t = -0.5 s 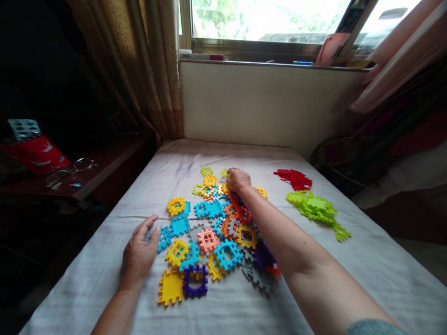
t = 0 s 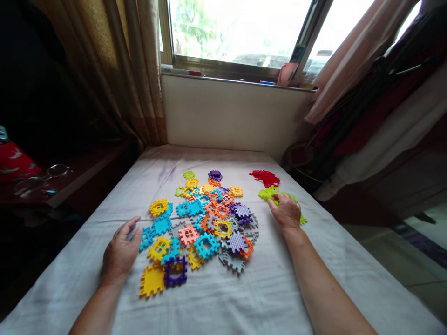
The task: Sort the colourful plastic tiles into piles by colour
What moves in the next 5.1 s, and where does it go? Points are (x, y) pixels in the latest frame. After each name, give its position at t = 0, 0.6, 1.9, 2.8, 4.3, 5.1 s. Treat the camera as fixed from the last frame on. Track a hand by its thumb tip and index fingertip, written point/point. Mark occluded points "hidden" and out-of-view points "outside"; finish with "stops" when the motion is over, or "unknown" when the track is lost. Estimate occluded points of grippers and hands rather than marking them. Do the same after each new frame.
lime green tile: (182, 192) (182, 192) (235, 183) (276, 213) (276, 213) hidden
lime green tile: (189, 175) (189, 175) (189, 175) (189, 175) (298, 213) hidden
left hand: (138, 227)/(139, 220) (139, 228)/(140, 220) (139, 228)/(140, 220) (139, 228)/(140, 221) (139, 226)/(141, 219) (147, 231)/(144, 219)
right hand: (271, 200)/(270, 198) (262, 197)/(263, 197) (229, 185)/(230, 180) (209, 180)/(208, 177) (292, 212)/(295, 207) (210, 173)/(214, 170)

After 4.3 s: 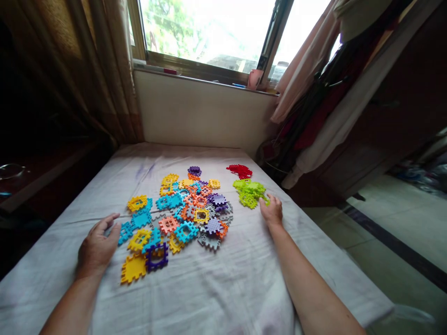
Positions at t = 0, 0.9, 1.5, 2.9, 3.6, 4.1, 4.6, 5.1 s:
heap of mixed-colour tiles: (182, 216) (181, 222) (176, 225) (167, 225) (166, 221) stops
solid purple tile: (213, 226) (213, 226) (213, 226) (213, 226) (193, 234) (193, 237) (199, 227) (213, 192)
purple frame tile: (156, 257) (156, 257) (156, 257) (156, 257) (153, 254) (151, 257) (147, 253) hidden
left hand: (118, 222)/(118, 216) (126, 227)/(122, 217) (131, 224)/(127, 213) (136, 246)/(128, 229) (151, 261)/(146, 243) (142, 260)/(140, 255) (135, 264)/(133, 260) unknown
right hand: (260, 199)/(263, 194) (189, 170)/(193, 167) (190, 189)/(189, 183) (215, 218)/(211, 215) (193, 241)/(197, 228) (192, 246)/(194, 233) (202, 239)/(203, 223) (212, 200)/(214, 193)

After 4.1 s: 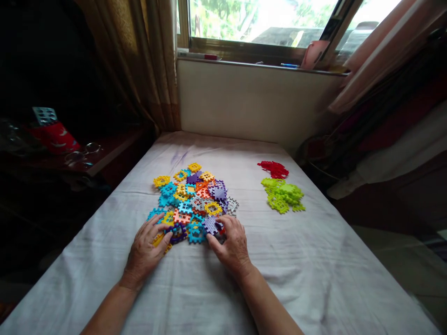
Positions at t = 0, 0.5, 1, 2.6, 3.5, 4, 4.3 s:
solid purple tile: (213, 226) (220, 214) (238, 185) (235, 181) stops
purple frame tile: (176, 234) (173, 229) hidden (247, 184) (244, 181) hidden hidden
solid purple tile: hidden (219, 191) (219, 191) (219, 191) (225, 185) (242, 182) (242, 181)
right hand: (211, 234)/(214, 223) (221, 230)/(225, 216) (237, 195)/(240, 188) (246, 184)/(251, 181) (226, 191)/(227, 184) (243, 187)/(246, 184) (234, 187)/(235, 185)

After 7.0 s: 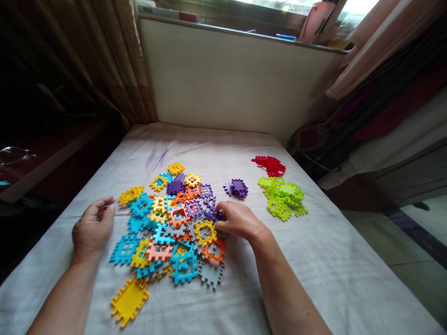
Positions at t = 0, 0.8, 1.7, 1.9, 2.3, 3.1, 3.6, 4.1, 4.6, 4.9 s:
purple tile: (214, 216) (234, 192) (231, 195) (231, 195) (237, 193) hidden hidden hidden hidden hidden
grey window tile: hidden (232, 203) (225, 219) (225, 219) (225, 219) (225, 219) (225, 219) (225, 219) (225, 219) hidden
purple window tile: hidden hidden (208, 204) (208, 204) (208, 202) (207, 201) (206, 201) (233, 190) (228, 177) (230, 178)
right hand: (220, 223)/(216, 214) (242, 198)/(238, 196) (238, 203)/(235, 204) (234, 200)/(232, 202) (208, 207)/(212, 203) (209, 206)/(213, 197) (209, 206)/(213, 196) (235, 185)/(239, 178) (223, 182)/(223, 174) (217, 182)/(218, 177)

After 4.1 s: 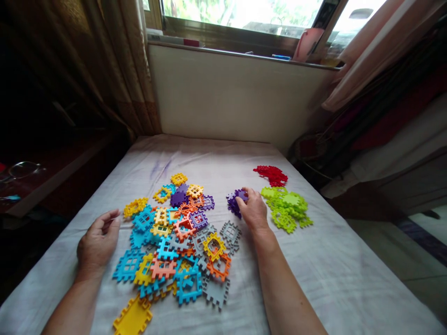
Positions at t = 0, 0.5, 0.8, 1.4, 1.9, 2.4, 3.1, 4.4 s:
purple window tile: (236, 202) (231, 189) (233, 190) (233, 190) hidden hidden hidden hidden
purple frame tile: (198, 220) (198, 220) (198, 220) (199, 216) (210, 201) (236, 195) (236, 191) hidden
purple window tile: (207, 202) (207, 202) (207, 202) (207, 202) (207, 202) (207, 202) (208, 202) (240, 194)
right hand: (238, 196)/(241, 189) (225, 193)/(225, 184) (220, 194)/(220, 188) (203, 222)/(203, 220) (219, 206)/(219, 206) (238, 198)/(237, 195) (217, 199)/(214, 202) (245, 186)/(242, 186)

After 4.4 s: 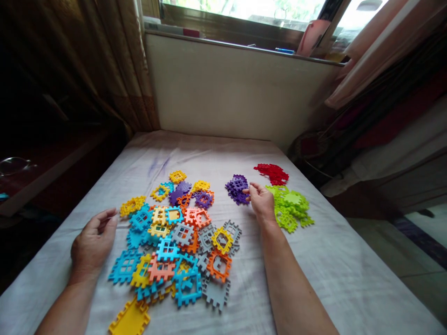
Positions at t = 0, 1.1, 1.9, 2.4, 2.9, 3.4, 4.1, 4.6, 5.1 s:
purple tile: (203, 199) (243, 190) (239, 190) hidden hidden hidden hidden hidden hidden
orange window tile: (207, 196) (207, 196) (212, 206) (212, 212) (212, 220) stops
purple window tile: hidden (197, 196) (197, 196) (198, 198) (233, 188) (236, 187) (236, 187) hidden hidden
orange frame tile: (184, 201) (184, 201) (184, 201) (184, 201) (184, 201) (184, 201) (192, 216) (196, 216) (200, 217)
right hand: (246, 185)/(243, 185) (244, 187)/(246, 185) (210, 207)/(217, 210) (205, 202)/(203, 200) (238, 186)/(236, 184) (220, 189)/(219, 186) (192, 212)/(192, 214) (177, 200)/(187, 198) (178, 202)/(182, 189)

